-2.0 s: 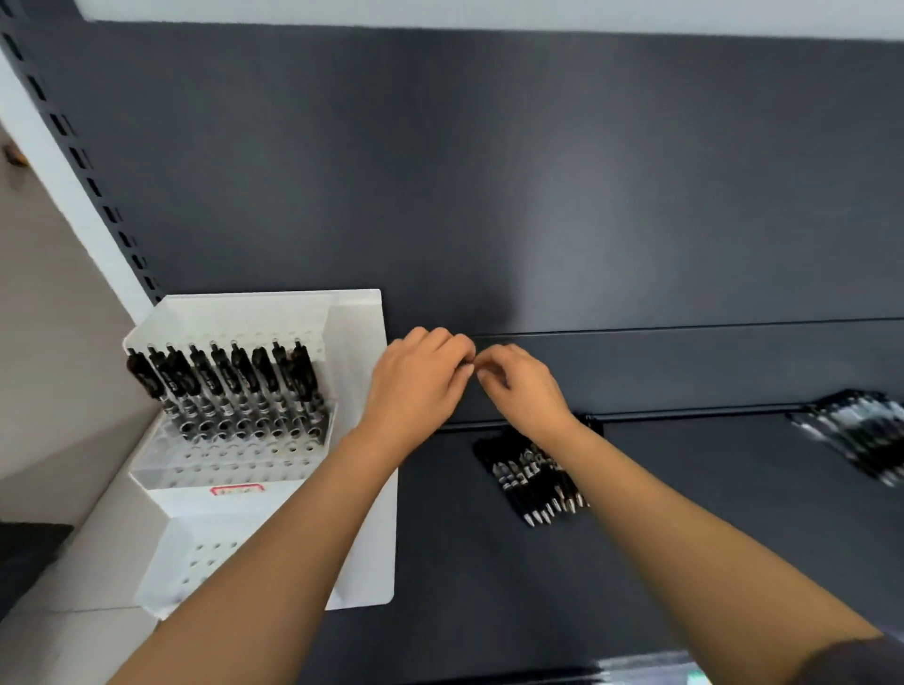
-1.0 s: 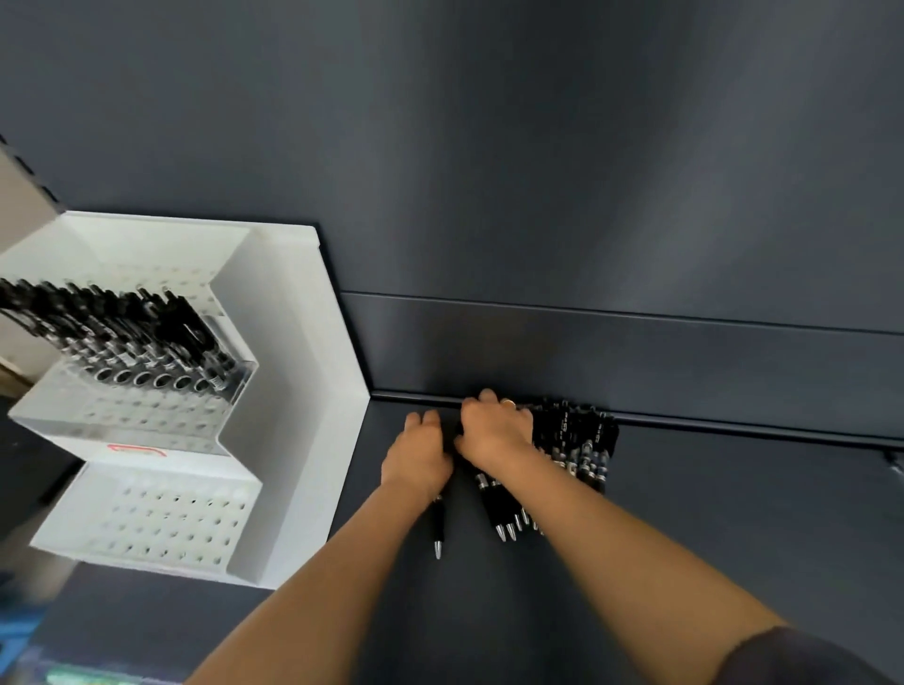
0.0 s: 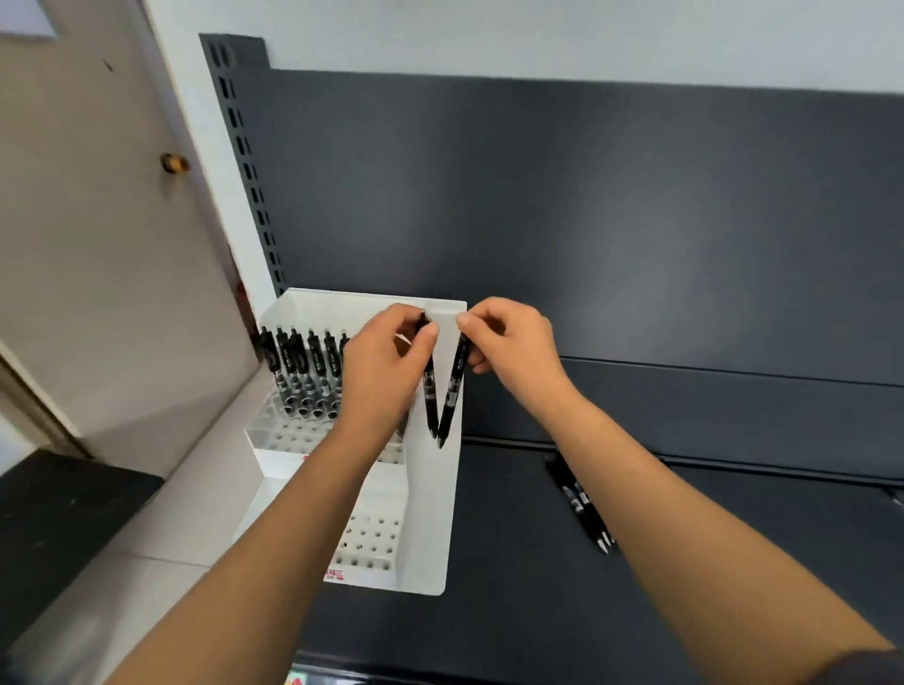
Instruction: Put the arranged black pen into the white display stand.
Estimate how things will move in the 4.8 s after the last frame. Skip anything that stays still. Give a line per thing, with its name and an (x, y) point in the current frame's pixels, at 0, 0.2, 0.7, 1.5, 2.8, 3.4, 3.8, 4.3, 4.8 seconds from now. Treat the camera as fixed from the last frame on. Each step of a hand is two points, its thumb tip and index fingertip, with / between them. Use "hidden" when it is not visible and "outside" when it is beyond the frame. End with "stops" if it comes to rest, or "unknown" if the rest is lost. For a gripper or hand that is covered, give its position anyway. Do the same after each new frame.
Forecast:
black pen: (428, 374) (354, 355) (346, 372) (347, 374) hidden hidden hidden hidden hidden
black pen: (455, 384) (397, 362) (358, 372) (356, 376) hidden hidden hidden hidden hidden
black pen: hidden hidden hidden hidden (575, 497) (581, 504) (565, 515) (558, 464) (539, 421)
black pen: hidden hidden hidden hidden hidden hidden (589, 500) (610, 472) (542, 416)
left hand: (432, 322)/(433, 323) (356, 300)/(353, 299) (349, 325)/(344, 328) (343, 340)/(347, 336) (580, 395)/(583, 385) (568, 471)/(558, 446) (555, 476)/(553, 448) (559, 432)/(558, 425) (533, 368)/(533, 352)
right hand: (464, 316)/(463, 333) (407, 295)/(406, 312) (347, 303)/(353, 314) (342, 309)/(355, 324) (610, 414)/(604, 413) (593, 448)/(611, 441) (590, 454)/(595, 445) (587, 420)/(592, 426) (547, 354)/(550, 374)

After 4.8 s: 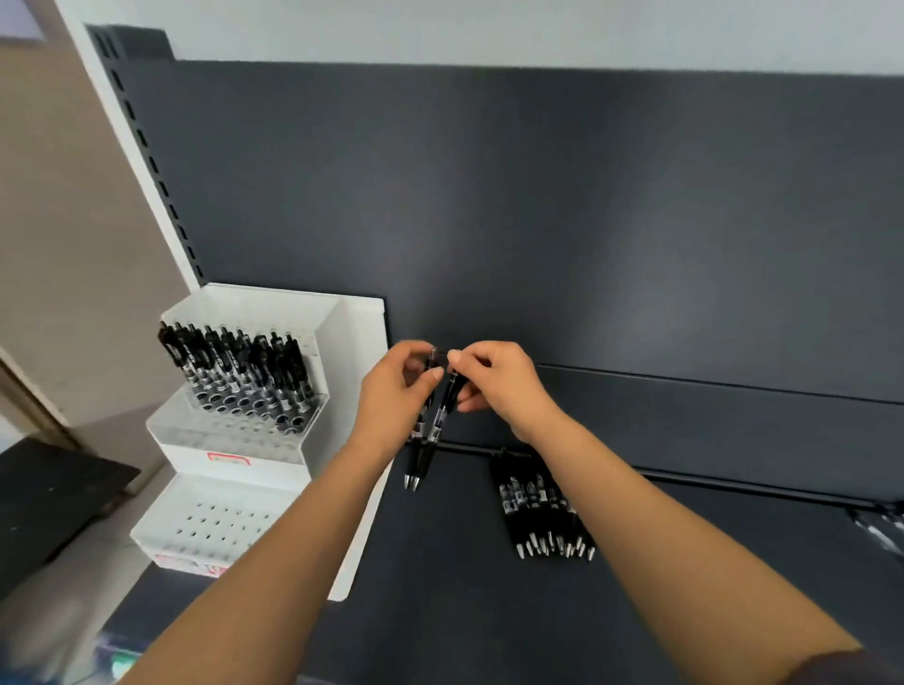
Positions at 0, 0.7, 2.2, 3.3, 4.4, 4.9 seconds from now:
black pen: (421, 424) (134, 361) (158, 375) hidden hidden hidden
black pen: (441, 418) (222, 370) (222, 376) hidden hidden hidden
black pen: hidden hidden hidden hidden (487, 486) (466, 475)
black pen: hidden hidden hidden hidden (516, 476) (513, 455)
left hand: (436, 368)/(437, 350) (192, 313)/(176, 293) (196, 343)/(208, 327) (492, 385)/(498, 381) (481, 483)/(482, 457) (477, 441)/(480, 417)
right hand: (450, 353)/(451, 375) (239, 306)/(234, 319) (214, 326)/(226, 324) (514, 402)/(510, 402) (508, 452)/(504, 425) (511, 416)/(508, 400)

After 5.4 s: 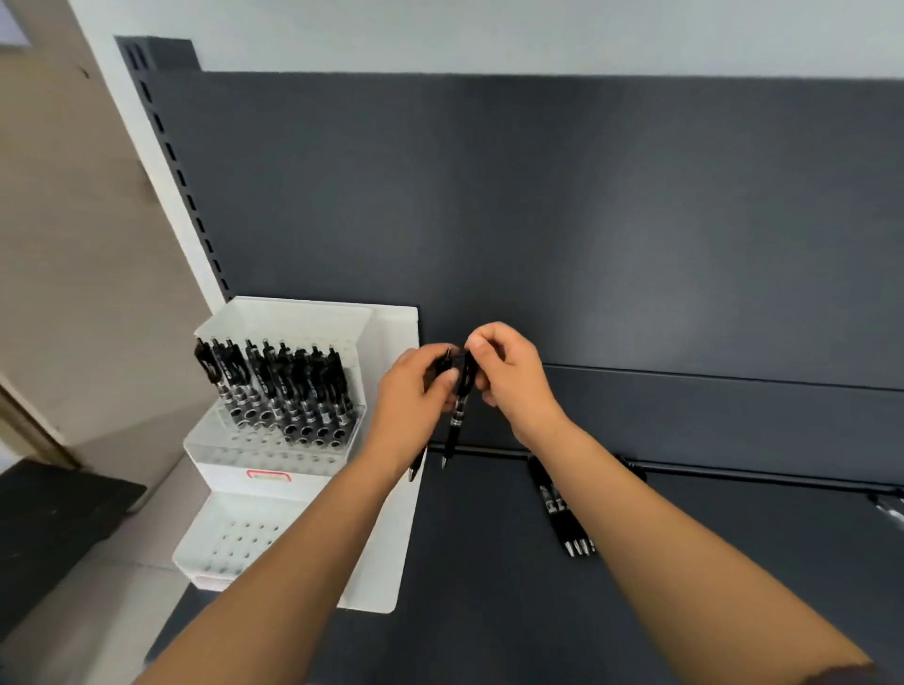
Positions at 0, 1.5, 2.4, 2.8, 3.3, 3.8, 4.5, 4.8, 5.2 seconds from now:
black pen: (428, 417) (219, 382) (214, 387) hidden hidden hidden hidden hidden hidden
black pen: (459, 407) (207, 373) (231, 389) hidden hidden hidden hidden hidden hidden
black pen: hidden hidden hidden hidden hidden hidden (528, 490) (517, 478) (494, 421)
black pen: hidden hidden hidden hidden hidden hidden (566, 476) (573, 477) (530, 449)
left hand: (449, 370)/(460, 346) (219, 353)/(209, 346) (204, 346)/(212, 329) (308, 322)/(315, 311) (523, 394)/(530, 382) (549, 482)/(545, 456) (521, 487)/(516, 455) (518, 472)/(521, 438) (504, 410)/(504, 403)
right hand: (473, 340)/(468, 352) (190, 307)/(199, 311) (215, 340)/(228, 326) (332, 325)/(344, 324) (550, 417)/(548, 408) (574, 460)/(565, 448) (557, 446)/(553, 438) (566, 431)/(565, 427) (531, 381)/(526, 393)

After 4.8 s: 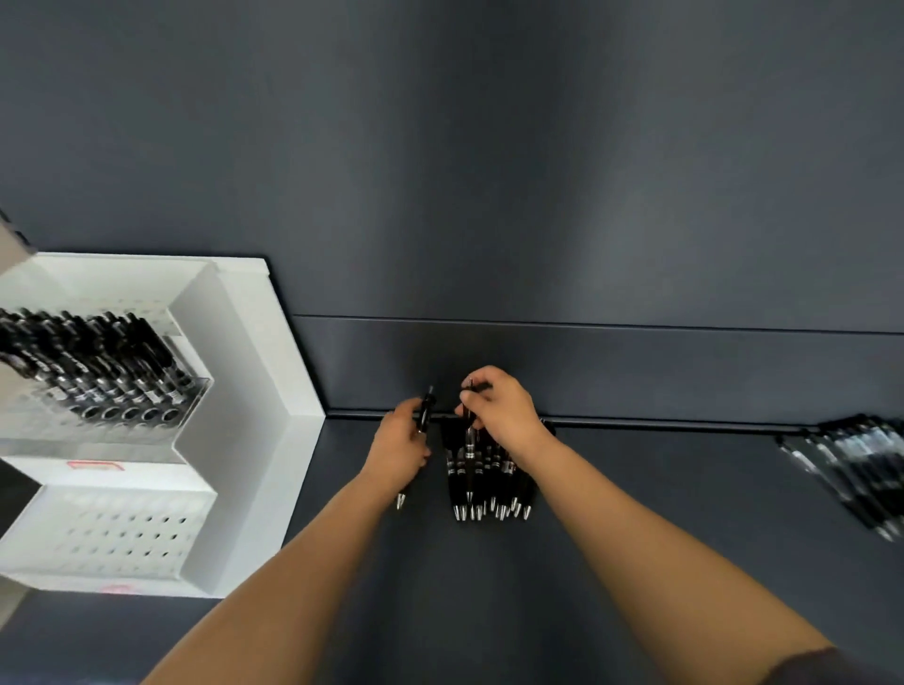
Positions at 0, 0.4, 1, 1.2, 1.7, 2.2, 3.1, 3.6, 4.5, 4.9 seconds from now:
black pen: (415, 445) (366, 389) (13, 399) outside outside outside outside hidden hidden hidden
black pen: (469, 442) (401, 420) (76, 407) outside outside outside outside hidden hidden hidden
black pen: hidden hidden hidden hidden hidden hidden hidden hidden (452, 473) (433, 465)
left hand: (414, 439)/(422, 401) (376, 376)/(379, 368) (5, 345)/outside outside outside outside outside (148, 293)/(178, 289) (446, 440)/(446, 411) (432, 447)/(428, 415)
right hand: (464, 393)/(462, 389) (403, 342)/(393, 357) (63, 301)/(50, 321) outside outside outside outside (224, 288)/(237, 282) (465, 421)/(460, 420) (443, 430)/(457, 420)

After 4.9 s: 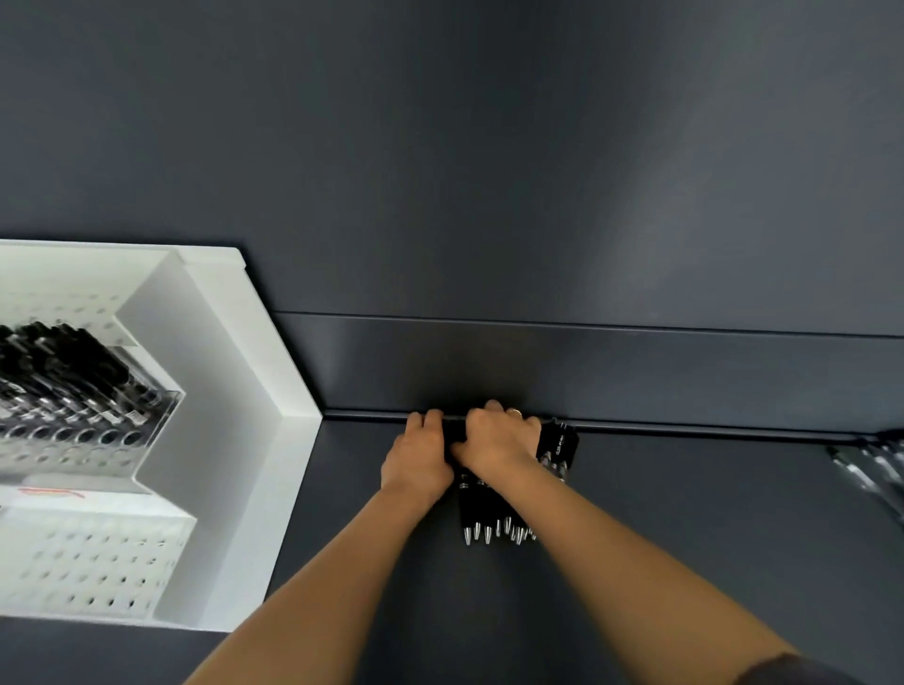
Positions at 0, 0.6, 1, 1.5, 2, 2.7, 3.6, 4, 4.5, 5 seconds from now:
black pen: (444, 473) (404, 404) (316, 367) (11, 374) outside (27, 409) hidden hidden hidden hidden
black pen: (470, 483) (451, 439) (365, 393) (89, 384) (34, 409) (52, 409) hidden hidden hidden hidden
left hand: (443, 454)/(438, 417) (419, 399)/(428, 365) (324, 330)/(332, 307) (21, 301)/outside outside (16, 375)/(31, 335) (23, 319)/(42, 305) (338, 348)/(335, 342) (471, 423)/(469, 412) (485, 459)/(472, 421)
right hand: (455, 436)/(471, 423) (436, 405)/(433, 389) (353, 301)/(355, 338) (71, 258)/(71, 271) outside/(18, 330) (32, 352)/(43, 348) (77, 333)/(91, 315) (392, 357)/(396, 348) (509, 438)/(499, 427) (489, 432)/(481, 421)

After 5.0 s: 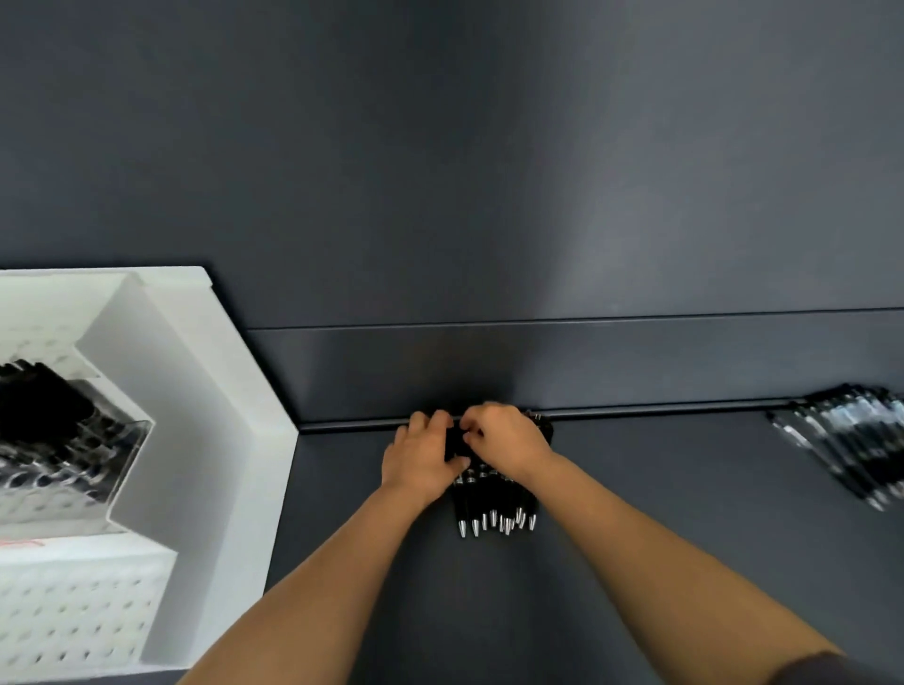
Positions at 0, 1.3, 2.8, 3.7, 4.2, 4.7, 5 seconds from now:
black pen: (459, 484) (291, 475) outside outside hidden hidden hidden
black pen: (475, 480) (326, 454) outside outside hidden hidden hidden
left hand: (466, 456)/(449, 421) (299, 393)/(294, 358) outside outside (214, 383)/(247, 368) (473, 422)/(480, 403) (487, 462)/(489, 430)
right hand: (467, 430)/(458, 420) (317, 349)/(316, 376) outside outside (303, 358)/(308, 348) (521, 432)/(513, 419) (536, 442)/(529, 429)

